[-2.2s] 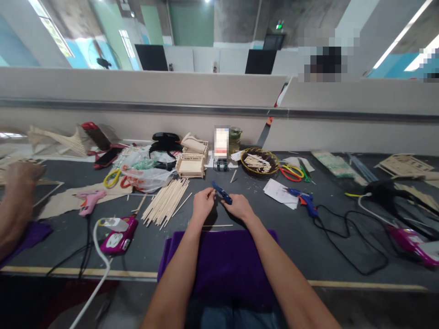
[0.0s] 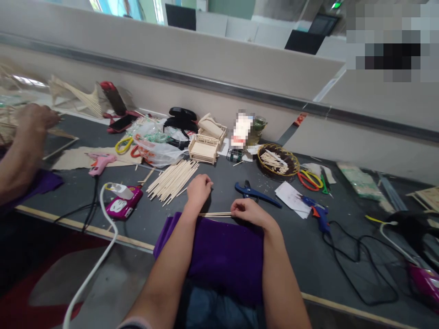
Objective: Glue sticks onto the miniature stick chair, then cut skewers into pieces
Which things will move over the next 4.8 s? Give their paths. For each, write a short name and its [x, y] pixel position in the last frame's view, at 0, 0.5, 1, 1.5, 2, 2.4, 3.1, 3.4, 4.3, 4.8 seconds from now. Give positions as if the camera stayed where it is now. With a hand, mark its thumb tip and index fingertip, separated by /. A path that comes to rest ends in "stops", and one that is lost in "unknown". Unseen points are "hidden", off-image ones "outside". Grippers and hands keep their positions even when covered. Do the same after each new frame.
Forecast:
bunch of cut wooden sticks: [209, 184] [208, 186] [231, 207] [231, 208] [232, 201] [215, 185] [226, 190] [230, 193] [232, 195] [234, 194]
left hand: [211, 183]/[211, 184] [205, 185]/[207, 187] [226, 221]/[231, 207] [227, 213]/[226, 206] [229, 204]/[227, 204] [225, 177]/[222, 180] [236, 185]/[234, 183] [240, 192]/[238, 195] [240, 201]/[233, 207] [242, 204]/[237, 205]
right hand: [232, 213]/[232, 215] [237, 193]/[235, 196] [239, 191]/[236, 193] [239, 191]/[236, 193] [239, 190]/[236, 193] [231, 204]/[227, 204] [240, 187]/[238, 180] [235, 189]/[231, 181] [230, 194]/[227, 190] [231, 192]/[227, 191]

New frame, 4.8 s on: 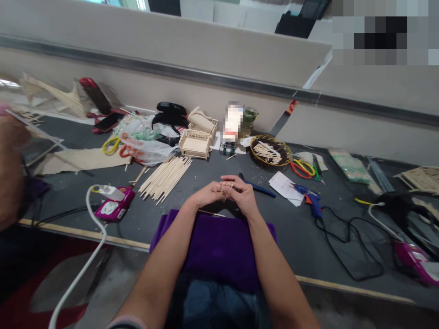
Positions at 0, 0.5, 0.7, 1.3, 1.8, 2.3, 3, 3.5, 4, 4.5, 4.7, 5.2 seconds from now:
bunch of cut wooden sticks: [226, 188] [226, 189] [224, 190] [218, 184] [212, 177] [218, 178] [217, 182] [218, 185] [223, 210] [216, 212] [216, 212] [205, 212]
left hand: [234, 197]/[230, 199] [236, 195]/[227, 200] [236, 196]/[228, 200] [231, 185]/[231, 186] [219, 171]/[219, 169] [227, 177]/[226, 176] [229, 182]/[226, 182] [228, 188]/[227, 186] [228, 209]/[231, 209] [228, 189]/[228, 188] [219, 176]/[217, 174] [216, 171]/[214, 170]
right hand: [223, 187]/[219, 186] [225, 185]/[224, 181] [228, 184]/[230, 184] [262, 175]/[264, 178] [234, 178]/[235, 178] [225, 186]/[224, 180] [230, 182]/[229, 182] [231, 183]/[229, 185] [233, 180]/[232, 184] [227, 184]/[227, 184] [214, 204]/[215, 196] [208, 218]/[206, 207]

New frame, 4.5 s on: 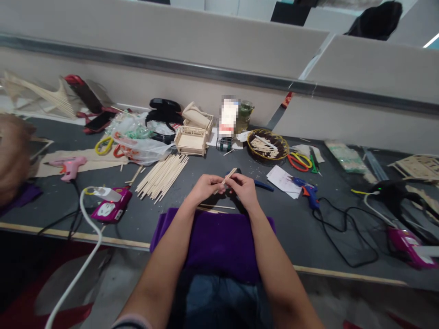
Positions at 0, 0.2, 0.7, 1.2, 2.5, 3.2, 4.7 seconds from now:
bunch of cut wooden sticks: [218, 208] [218, 208] [203, 209] [205, 209] [236, 172] [249, 183] [235, 184]
left hand: [226, 186]/[226, 184] [216, 173]/[214, 171] [213, 168]/[211, 167] [214, 168]/[213, 168] [209, 178]/[209, 180] [216, 179]/[215, 179] [230, 195]/[228, 194]
right hand: [225, 180]/[224, 180] [213, 201]/[213, 193] [207, 215]/[204, 204] [215, 211]/[210, 204] [226, 174]/[225, 180] [235, 169]/[232, 176] [222, 181]/[218, 179]

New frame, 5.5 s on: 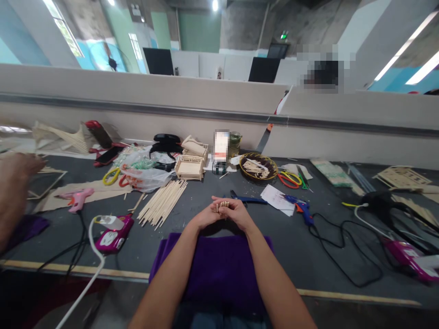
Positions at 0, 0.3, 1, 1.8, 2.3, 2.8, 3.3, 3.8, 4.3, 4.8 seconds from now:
left hand: [232, 216]/[230, 212] [232, 218]/[229, 214] [232, 217]/[230, 213] [232, 218]/[230, 216] [232, 214]/[230, 208] [232, 210]/[225, 215] [230, 214]/[226, 212] [227, 215]/[228, 207] [223, 208]/[221, 209] [222, 208]/[220, 210]
right hand: [218, 209]/[214, 203] [218, 209]/[215, 205] [217, 208]/[214, 204] [217, 209]/[212, 207] [220, 202]/[215, 203] stops

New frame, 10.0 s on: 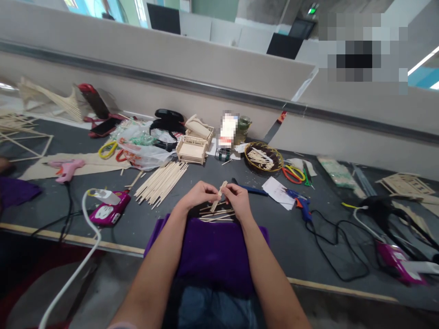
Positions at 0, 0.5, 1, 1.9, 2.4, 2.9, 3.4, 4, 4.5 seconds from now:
blue-handled cutter: [250, 189] [250, 189] [250, 189] [250, 189] [250, 189] [236, 188] [232, 181] stops
cut wooden stick for trimming: [218, 196] [237, 188] [227, 190] [223, 190] [215, 187] [214, 182] [211, 178] [211, 178] [214, 180]
left hand: [221, 198]/[219, 200] [220, 208]/[221, 205] [221, 187]/[222, 185] [226, 194]/[224, 191] [223, 186]/[221, 187] [219, 183]/[217, 184] [211, 180]/[214, 180] stops
right hand: [221, 187]/[221, 190] [241, 178]/[242, 183] [231, 181]/[231, 186] [224, 186]/[223, 190] [231, 199]/[237, 181] [239, 198]/[241, 188] [231, 194]/[231, 178] [229, 195]/[228, 178] [227, 192]/[226, 185]

